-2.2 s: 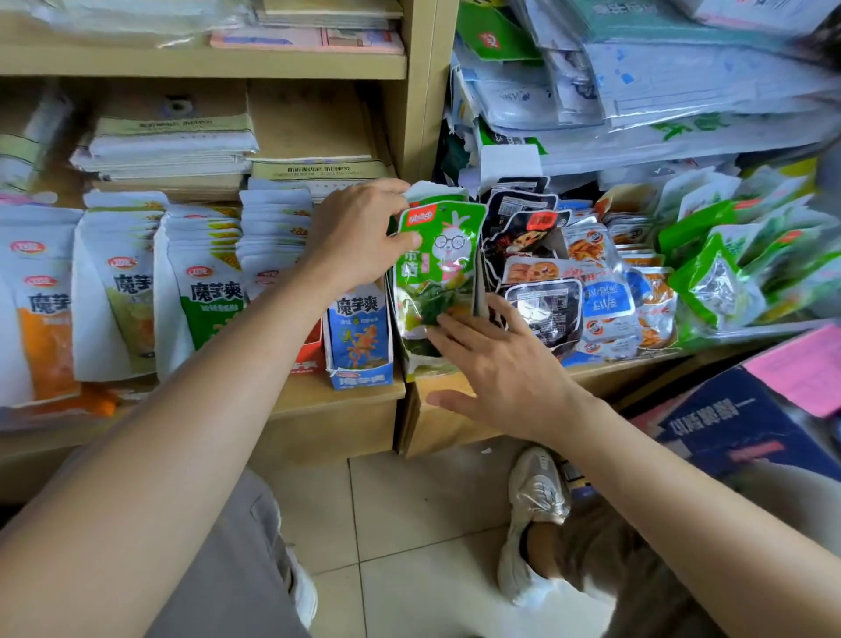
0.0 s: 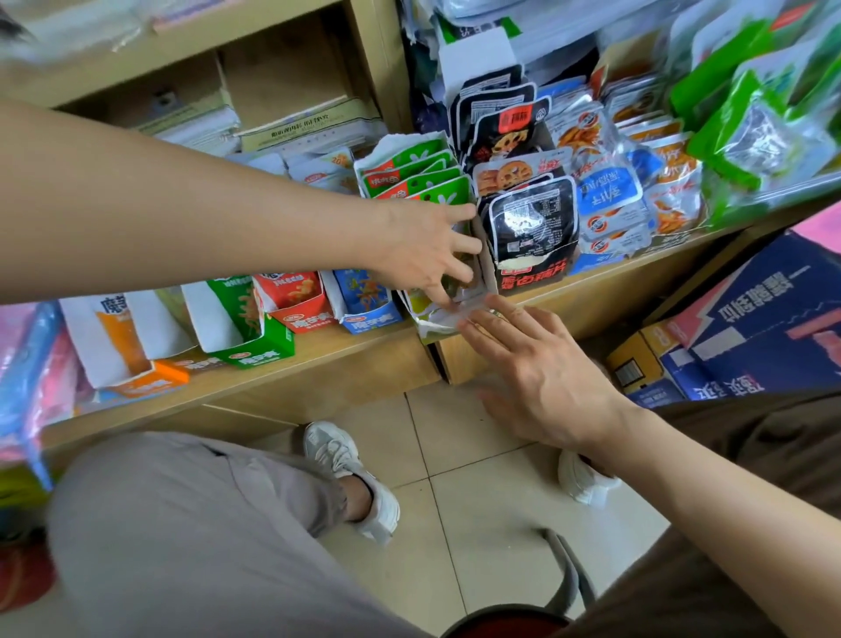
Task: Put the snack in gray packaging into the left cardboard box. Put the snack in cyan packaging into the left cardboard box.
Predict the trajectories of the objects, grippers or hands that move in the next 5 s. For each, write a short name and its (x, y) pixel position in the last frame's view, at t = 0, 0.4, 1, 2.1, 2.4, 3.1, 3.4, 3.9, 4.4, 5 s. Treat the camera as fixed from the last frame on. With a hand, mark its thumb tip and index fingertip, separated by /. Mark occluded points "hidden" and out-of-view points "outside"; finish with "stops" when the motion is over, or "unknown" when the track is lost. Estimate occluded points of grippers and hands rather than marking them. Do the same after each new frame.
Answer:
black and white lotus root snack packet: (523, 175) (523, 175) (523, 175) (523, 175) (523, 175) (492, 125) (504, 129) (506, 170) (507, 187) (512, 171)
right hand: (484, 394)/(470, 325) (477, 398)/(465, 325) (466, 379)/(457, 303) (436, 339)/(420, 279) (560, 255)/(558, 238) (523, 214)/(535, 155) (528, 199)/(541, 179) (532, 178)/(538, 122) (514, 185)/(527, 180) (527, 164)/(534, 172)

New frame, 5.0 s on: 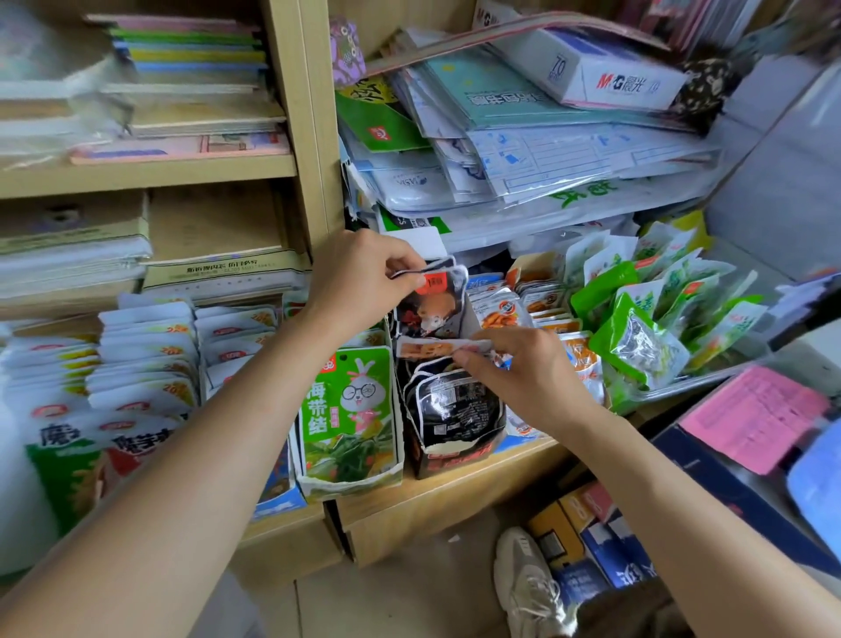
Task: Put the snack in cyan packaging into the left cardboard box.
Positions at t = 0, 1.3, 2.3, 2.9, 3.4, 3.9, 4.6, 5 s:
black and white lotus root snack packet: (444, 351) (471, 310) (526, 266) (513, 281) (529, 287) (562, 252) (459, 304) (447, 332)
black and white lotus root snack packet: hidden (419, 303) (431, 305) hidden hidden (449, 353) (418, 275) (424, 295)
left hand: (425, 274)/(423, 264) (414, 289)/(414, 261) (450, 283)/(435, 238) (483, 297)/(508, 246) (514, 348)/(536, 298) (430, 386)/(446, 351) (417, 273)/(408, 260) (435, 307)/(430, 273)
right hand: (459, 349)/(464, 354) (502, 294)/(506, 301) (571, 261)/(582, 253) (568, 262)/(590, 258) (536, 282)/(533, 278) (578, 268)/(589, 237) (498, 306)/(502, 274) (467, 329)/(461, 307)

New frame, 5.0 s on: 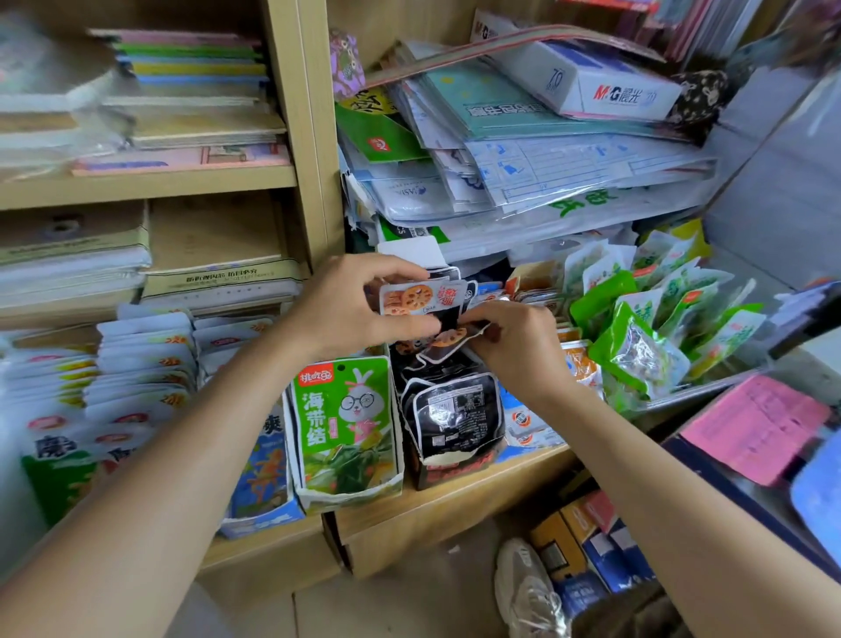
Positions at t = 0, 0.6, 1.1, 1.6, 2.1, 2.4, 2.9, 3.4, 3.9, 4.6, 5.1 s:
black and white lotus root snack packet: (447, 342) (437, 338) (436, 336) (433, 334) (433, 344) (427, 338) (417, 327) (401, 297) (418, 290) hidden hidden
black and white lotus root snack packet: hidden hidden hidden hidden hidden hidden (440, 370) (438, 338) (429, 332) (434, 359) (427, 324)
black and white lotus root snack packet: hidden hidden (442, 392) (442, 392) (442, 392) (442, 392) (442, 392) (442, 392) (442, 392) (445, 398) (460, 369)
left hand: (434, 318)/(429, 283) (435, 317)/(433, 291) (437, 317)/(426, 290) (432, 318)/(427, 288) (437, 345)/(440, 304) (444, 366)/(439, 343) (434, 441)/(441, 422) (424, 426)/(429, 407) (429, 422)/(447, 360) (436, 452)/(439, 443) (432, 442)/(448, 399)
right hand: (466, 338)/(460, 316) (468, 328)/(482, 317) (461, 411)/(475, 423) (446, 440)/(439, 391) (441, 392)/(449, 360) (438, 387)/(450, 334) (462, 374)/(462, 353) (472, 298)/(486, 312) (465, 306)/(467, 296) (450, 407)/(456, 386) (477, 360)/(478, 350)

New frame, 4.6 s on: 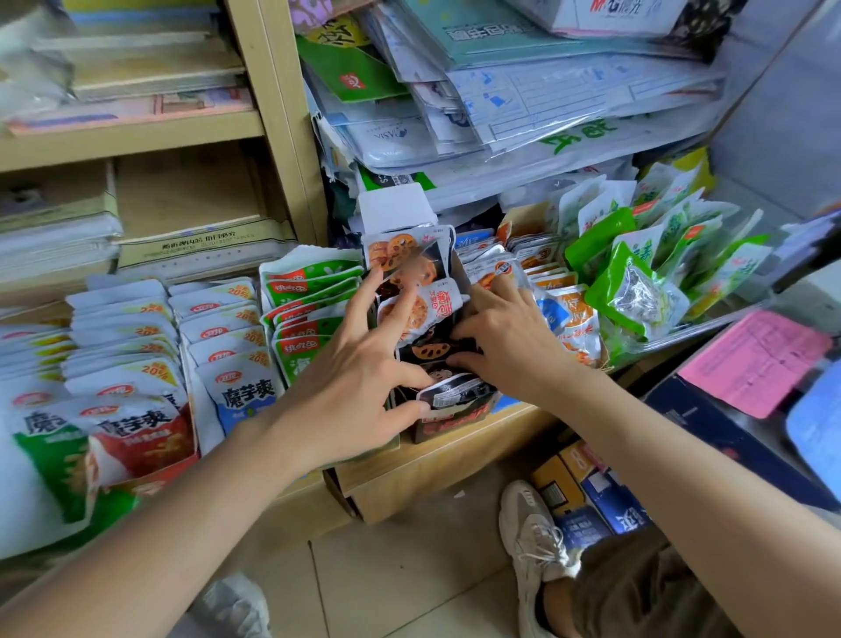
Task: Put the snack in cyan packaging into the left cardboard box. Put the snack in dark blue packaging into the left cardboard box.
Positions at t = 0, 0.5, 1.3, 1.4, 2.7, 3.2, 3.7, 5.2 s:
black and white lotus root snack packet: (423, 313) (413, 276) (422, 295) (428, 303) hidden hidden hidden hidden
black and white lotus root snack packet: (436, 351) (448, 321) (459, 347) (463, 354) (433, 312) (436, 328) (443, 344) hidden
black and white lotus root snack packet: (453, 393) (453, 393) (453, 393) (453, 393) (453, 393) (453, 393) (453, 393) (483, 353)
left hand: (429, 405)/(433, 396) (425, 396)/(438, 352) (395, 298)/(407, 261) (410, 305)/(412, 254) (385, 274)/(408, 246) (427, 326)/(425, 286) (426, 308)/(430, 308) (409, 308)/(426, 311)
right hand: (444, 361)/(448, 340) (468, 311)/(468, 301) (490, 349)/(476, 337) (504, 363)/(488, 348) (467, 299)/(479, 305) (456, 306)/(464, 287) (453, 309)/(465, 306) (491, 324)/(492, 317)

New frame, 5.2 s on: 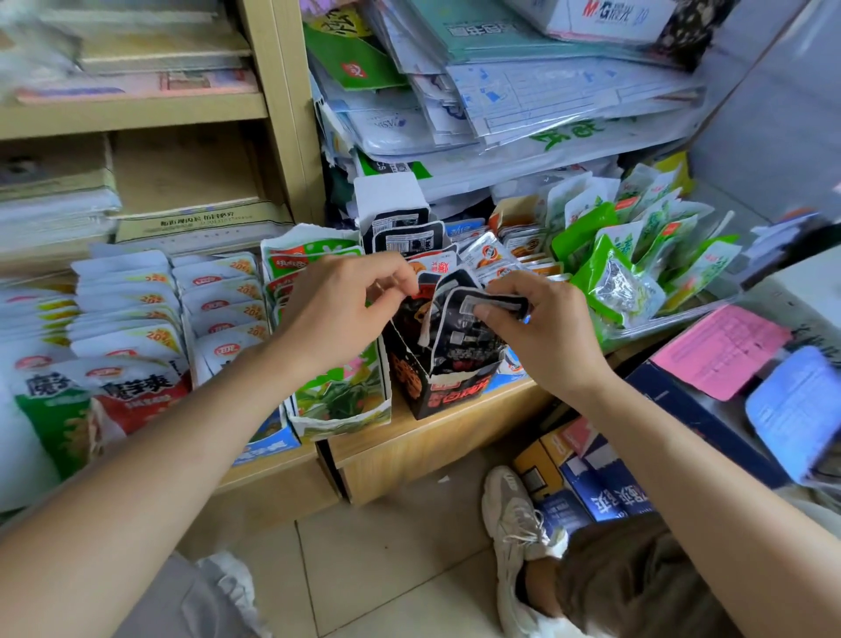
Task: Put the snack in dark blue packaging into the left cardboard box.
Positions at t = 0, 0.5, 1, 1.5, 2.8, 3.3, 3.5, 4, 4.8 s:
black and white lotus root snack packet: (473, 329) (486, 332) (461, 336) (457, 281) (437, 247) (450, 220) (470, 240) (525, 246) (542, 241)
black and white lotus root snack packet: (444, 292) (437, 290) (429, 292) (403, 304) (417, 252) (431, 235) (448, 254) (493, 255) (509, 248)
left hand: (404, 286)/(421, 289) (419, 280)/(410, 291) (426, 301)/(421, 272) (428, 256)/(404, 276) (399, 260)/(401, 211) (442, 227)/(439, 207) (460, 256)/(446, 215) (447, 303)/(439, 255) (452, 353)/(420, 279)
right hand: (481, 304)/(482, 297) (511, 312)/(519, 310) (494, 302)/(504, 297) (503, 265)/(522, 226) (492, 225)/(465, 224) (490, 227)/(511, 158) (489, 238)/(500, 205) (525, 246)/(531, 219) (563, 239)/(560, 218)

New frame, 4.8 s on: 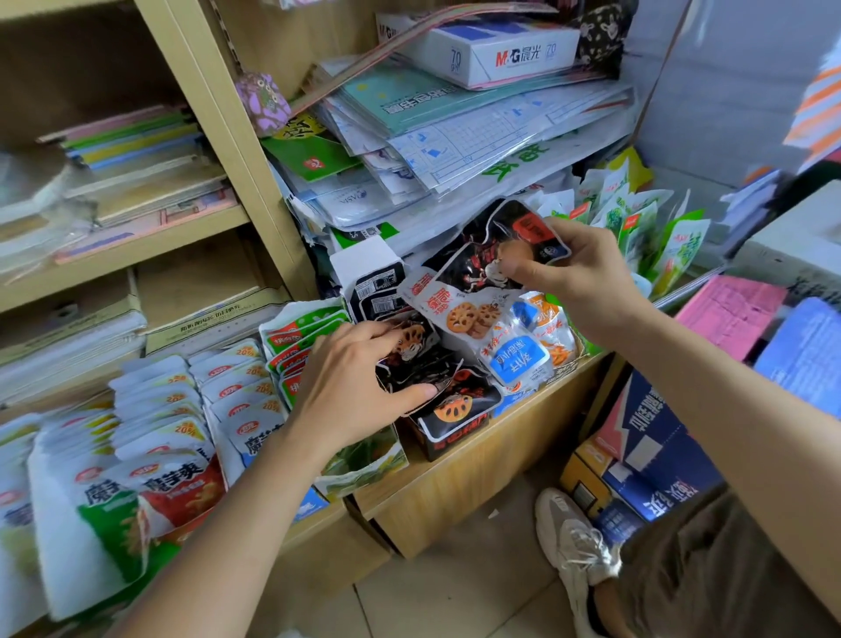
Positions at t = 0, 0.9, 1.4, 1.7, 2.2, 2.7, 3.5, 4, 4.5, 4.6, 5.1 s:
black and white lotus root snack packet: (480, 272) (425, 301) (410, 323) (411, 331) (412, 329) (396, 325) (379, 292) (379, 292) (379, 292) (379, 292) hidden
black and white lotus root snack packet: (467, 281) (414, 301) (403, 320) (402, 325) hidden hidden hidden hidden hidden hidden hidden
black and white lotus root snack packet: hidden hidden hidden (418, 368) (425, 363) (421, 362) (397, 328) (394, 305) (380, 277) (377, 279) (370, 278)
left hand: (440, 386)/(402, 325) (425, 384)/(417, 365) (421, 410)/(417, 383) (387, 372)/(394, 359) (396, 360)/(403, 350) (383, 347)/(387, 339) (402, 336)/(392, 311) (375, 305)/(377, 312) (358, 280)/(356, 278) (354, 274)/(355, 277) (330, 270)/(325, 267)
right hand: (506, 264)/(505, 244) (451, 291)/(462, 275) (444, 319)/(449, 300) (435, 330)/(421, 296) (442, 324)/(431, 304) (406, 321)/(428, 332) (442, 360)/(431, 348) (429, 339)/(427, 334) (416, 320)/(399, 267) (416, 320)/(401, 269) (414, 328)/(422, 289)

